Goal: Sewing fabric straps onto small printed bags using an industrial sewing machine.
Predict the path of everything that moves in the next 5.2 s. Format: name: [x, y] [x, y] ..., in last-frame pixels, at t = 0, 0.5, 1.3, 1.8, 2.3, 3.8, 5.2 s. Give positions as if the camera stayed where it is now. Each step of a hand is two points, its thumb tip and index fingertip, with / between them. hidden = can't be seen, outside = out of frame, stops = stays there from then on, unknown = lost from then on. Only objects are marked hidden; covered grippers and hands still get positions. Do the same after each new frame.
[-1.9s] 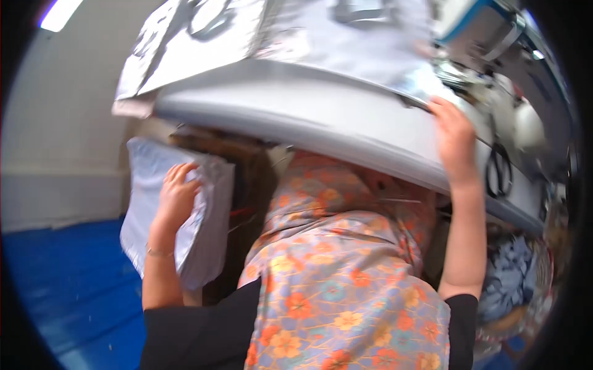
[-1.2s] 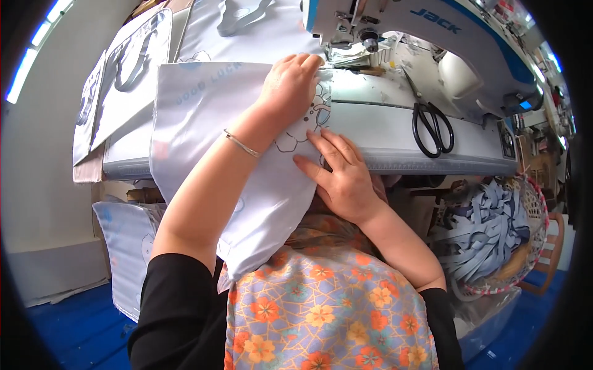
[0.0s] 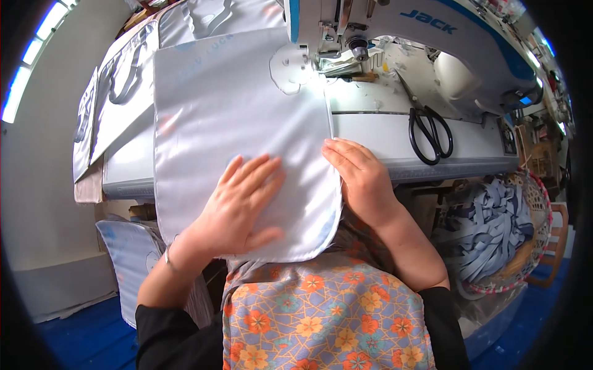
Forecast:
white printed fabric bag: [243, 143] [239, 102] [220, 79] [241, 126] [236, 114] [232, 123] [232, 123]
grey fabric strap: hidden hidden hidden hidden [499, 231] [400, 250] [361, 230]
pile of grey fabric straps: [491, 229] [491, 229] [491, 229] [491, 229] [485, 227] [507, 248] [477, 223]
left hand: [279, 224]/[282, 174] [219, 183]/[232, 146] [220, 136]/[234, 111] [301, 127]/[309, 108] [273, 111]/[289, 90] [377, 261]/[419, 228] [345, 226]/[350, 225]
right hand: [341, 166]/[326, 151] [339, 150]/[326, 137] [318, 108]/[311, 90] [333, 122]/[327, 111] [506, 229]/[510, 227] [404, 265]/[410, 257] [477, 233]/[478, 227]

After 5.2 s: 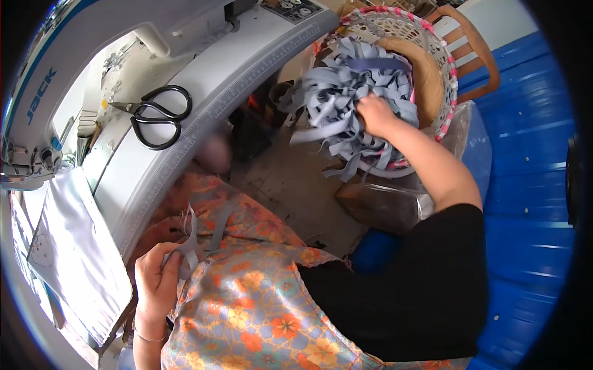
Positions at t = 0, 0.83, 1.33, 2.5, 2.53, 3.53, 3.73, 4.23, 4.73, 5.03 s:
grey fabric strap: [192, 242] [193, 225] [283, 147] hidden hidden [203, 240] [200, 243] [205, 239] [177, 250] [133, 275]
pile of grey fabric straps: [352, 104] [361, 99] [360, 90] [356, 73] [356, 72] [362, 94] [360, 98] [370, 83] [360, 78] [360, 78]
left hand: [173, 254]/[178, 249] [190, 253]/[203, 235] [350, 151]/[354, 141] [293, 136]/[296, 115] [285, 145]/[288, 124] [168, 264]/[165, 251] [165, 271]/[162, 260] [169, 258]/[168, 247] [151, 246]/[155, 229] [96, 276]/[87, 254]
right hand: [361, 111]/[358, 105] [393, 70]/[390, 60] [383, 67]/[382, 60] [375, 69]/[382, 54] [372, 59]/[379, 45] [335, 39]/[343, 29] [330, 52]/[337, 39] [403, 69]/[405, 52] [193, 252]/[156, 214] [149, 264]/[144, 262]

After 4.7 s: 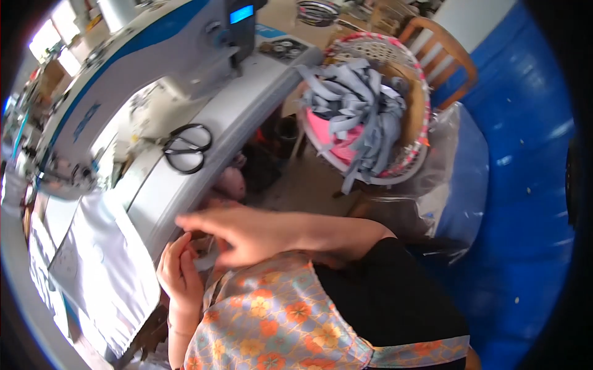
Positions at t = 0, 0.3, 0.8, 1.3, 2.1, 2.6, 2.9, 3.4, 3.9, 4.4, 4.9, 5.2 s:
white printed fabric bag: [102, 268] [102, 268] [102, 268] [115, 265] [110, 254] [90, 240] [74, 256] [74, 256] [74, 256] [79, 250] [80, 256] [79, 256]
grey fabric strap: [206, 254] [171, 269] [76, 268] [84, 263] [83, 256] [95, 255] [112, 259] [113, 245] [93, 265] [97, 249] [77, 262] [76, 265]
left hand: [182, 251]/[187, 236] [129, 273]/[124, 253] [54, 270]/[48, 262] [132, 208]/[123, 197] [94, 215]/[83, 198] [98, 249]/[89, 230] [117, 275]/[108, 255] [94, 248]/[88, 230] [80, 263]/[69, 247] [91, 247]/[81, 237] [133, 215]/[126, 201] [133, 216]/[128, 203]
right hand: [221, 252]/[192, 218] [181, 264]/[176, 263] [132, 189]/[133, 188] [127, 180]/[126, 177] [141, 199]/[130, 200] [140, 198]/[128, 199] [135, 253]/[111, 238] [155, 215]/[140, 199] [166, 233]/[160, 231] [131, 191]/[134, 190] [133, 188]/[137, 187] [140, 192]/[130, 194]

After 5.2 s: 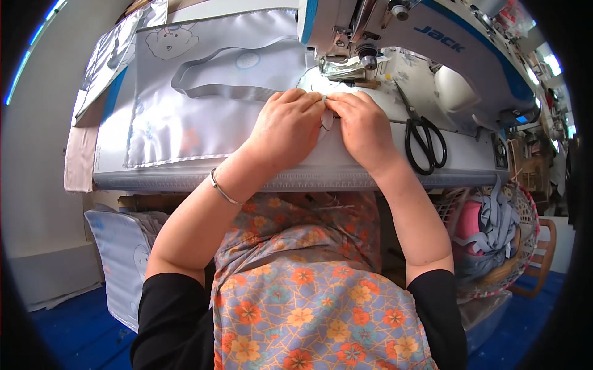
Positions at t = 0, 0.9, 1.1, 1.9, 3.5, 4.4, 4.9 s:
white printed fabric bag: [222, 88] [225, 69] [224, 68] [209, 101] [217, 151] [230, 134] [220, 110]
grey fabric strap: [181, 83] [185, 56] stops
left hand: [313, 121]/[321, 106] [174, 125]/[190, 101] [178, 122]/[191, 100] [205, 181]/[211, 156] [257, 257]/[276, 242] [311, 207]/[323, 181] [289, 186]/[299, 159]
right hand: [342, 112]/[329, 101] [333, 106]/[318, 88] [332, 106]/[318, 89] [331, 109]/[315, 90] [330, 104]/[323, 90] [337, 163]/[324, 150] [342, 161]/[323, 146]

